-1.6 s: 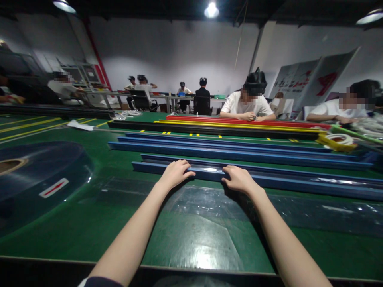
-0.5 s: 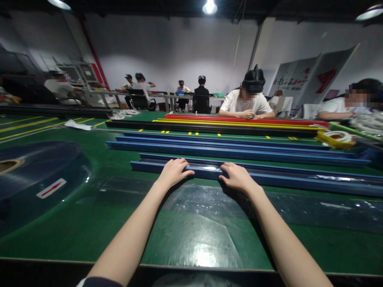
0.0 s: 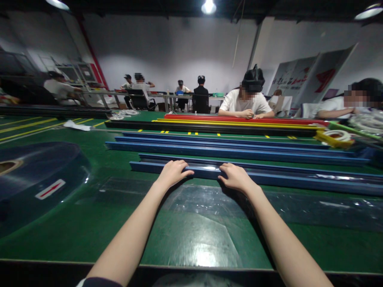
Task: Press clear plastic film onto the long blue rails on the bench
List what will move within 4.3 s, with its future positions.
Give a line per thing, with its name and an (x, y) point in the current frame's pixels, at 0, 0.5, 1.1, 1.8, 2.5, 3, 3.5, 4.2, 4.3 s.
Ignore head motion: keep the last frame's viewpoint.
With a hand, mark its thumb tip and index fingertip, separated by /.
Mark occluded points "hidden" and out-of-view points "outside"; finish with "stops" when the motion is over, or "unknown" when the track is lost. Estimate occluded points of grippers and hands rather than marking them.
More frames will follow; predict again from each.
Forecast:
long blue rail: (254, 175) (254, 176) (244, 174) (240, 174) (240, 174) (240, 173) (240, 178) (236, 180) (234, 180)
left hand: (193, 172)/(188, 169) (193, 173)/(188, 170) (193, 172)/(186, 171) (183, 170)/(179, 171) (183, 171)/(178, 170) (154, 157)/(152, 160) (144, 158)/(146, 159) (143, 159)/(144, 162) (142, 159)/(144, 162)
right hand: (220, 177)/(221, 175) (219, 177)/(220, 174) (203, 175)/(203, 172) (196, 175)/(196, 170) (196, 174)/(196, 172) (198, 175)/(198, 174) (204, 180)/(204, 179) (200, 184)/(202, 182) (197, 184)/(199, 182)

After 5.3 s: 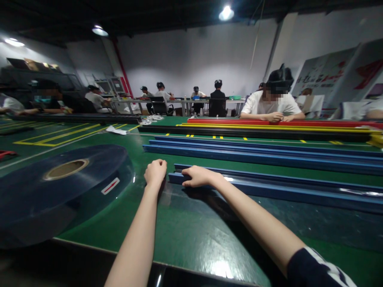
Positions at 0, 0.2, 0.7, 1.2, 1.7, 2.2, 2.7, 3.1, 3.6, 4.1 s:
long blue rail: (269, 187) (267, 185) (279, 187) (298, 189) (274, 177) (266, 171) (259, 170) (260, 169) (256, 166) (256, 163)
left hand: (165, 162)/(166, 164) (164, 162)/(166, 164) (196, 162)/(195, 166) (235, 183)/(230, 183) (197, 168)/(194, 169) (220, 167)/(217, 165) (217, 164)/(214, 166) (212, 162)/(209, 163) (211, 159)/(209, 161) (210, 156)/(209, 158)
right hand: (184, 186)/(183, 180) (178, 185)/(176, 178) (224, 183)/(220, 179) (336, 198)/(331, 196) (279, 180)/(275, 180) (268, 173)/(265, 169) (280, 168)/(281, 170) (278, 170)/(279, 169) (278, 167)/(279, 167) (273, 163)/(273, 164)

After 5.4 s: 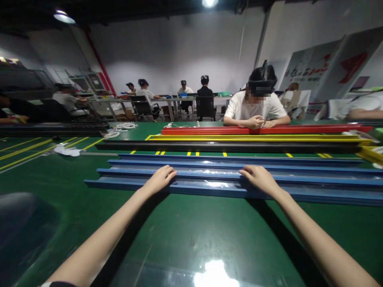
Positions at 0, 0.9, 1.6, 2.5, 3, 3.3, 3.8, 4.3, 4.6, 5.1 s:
long blue rail: (230, 162) (224, 162) (223, 162) (219, 154) (221, 164) (233, 193) (234, 216) (222, 213) (215, 210) (205, 212)
left hand: (177, 173)/(176, 176) (182, 161)/(182, 163) (183, 160)/(184, 163) (181, 154)/(180, 155) (171, 166)/(171, 168) (172, 195)/(172, 196) (176, 214)/(177, 215) (163, 211)/(164, 211) (153, 209)/(154, 209) (141, 214)/(142, 209)
right hand: (240, 172)/(243, 176) (231, 163)/(230, 165) (230, 162)/(229, 164) (233, 157)/(231, 158) (249, 167)/(247, 168) (266, 201)/(264, 203) (265, 222)/(263, 223) (241, 217)/(241, 219) (227, 215)/(227, 217) (190, 216)/(190, 216)

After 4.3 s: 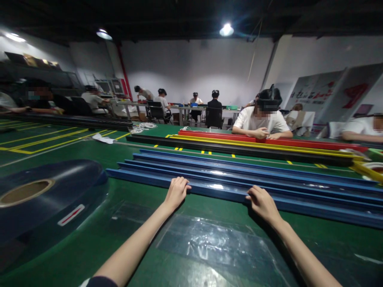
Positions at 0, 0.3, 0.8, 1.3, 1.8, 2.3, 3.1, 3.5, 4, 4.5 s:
long blue rail: (233, 192) (228, 190) (220, 191) (216, 192) (211, 192) (203, 193) (190, 192) (187, 193) stops
clear plastic film strip: (220, 243) (220, 243) (220, 243) (220, 243) (220, 243) (220, 243) (220, 243) (220, 243) (220, 243) (235, 240)
left hand: (188, 185)/(189, 186) (180, 184)/(180, 184) (172, 185)/(172, 182) (201, 192)/(202, 190) (230, 197)/(225, 196) (214, 194)/(210, 194) (211, 197)/(205, 192) (222, 201)/(223, 197) (231, 248)/(229, 218) (228, 237)/(224, 219)
right hand: (249, 195)/(248, 198) (238, 193)/(237, 195) (209, 191)/(209, 191) (214, 199)/(213, 193) (270, 204)/(268, 203) (273, 208)/(270, 205) (265, 208)/(265, 207) (260, 209)/(253, 205) (267, 222)/(267, 216) (270, 237)/(269, 229)

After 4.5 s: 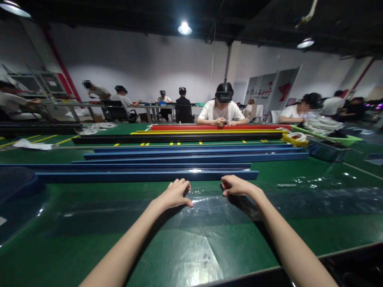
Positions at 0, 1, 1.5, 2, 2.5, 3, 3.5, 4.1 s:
clear plastic film strip: (200, 208) (194, 171) stops
left hand: (193, 205)/(189, 192) (168, 172)/(172, 163) (186, 180)/(186, 168) (142, 167)/(138, 166) (175, 171)/(173, 164) (188, 181)/(190, 170) stops
right hand: (227, 195)/(225, 190) (214, 174)/(212, 168) (214, 174)/(213, 166) (213, 175)/(213, 166) (209, 180)/(209, 167) (223, 173)/(222, 164) (226, 175)/(226, 163) (217, 177)/(218, 165)

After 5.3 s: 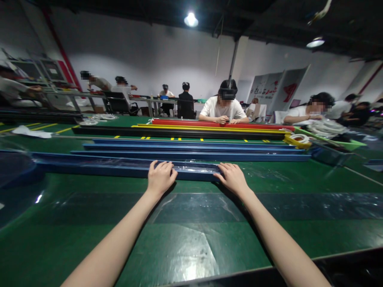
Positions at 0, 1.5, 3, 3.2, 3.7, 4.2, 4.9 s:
left hand: (174, 169)/(176, 166) (181, 173)/(186, 167) (183, 176)/(192, 169) (176, 173)/(186, 167) (175, 172)/(180, 167) (180, 174)/(188, 168) (202, 174)/(206, 168)
right hand: (214, 174)/(217, 167) (215, 172)/(211, 167) (209, 176)/(206, 167) (210, 175)/(208, 167) (211, 175)/(207, 168) (209, 176)/(206, 167) (218, 177)/(214, 169)

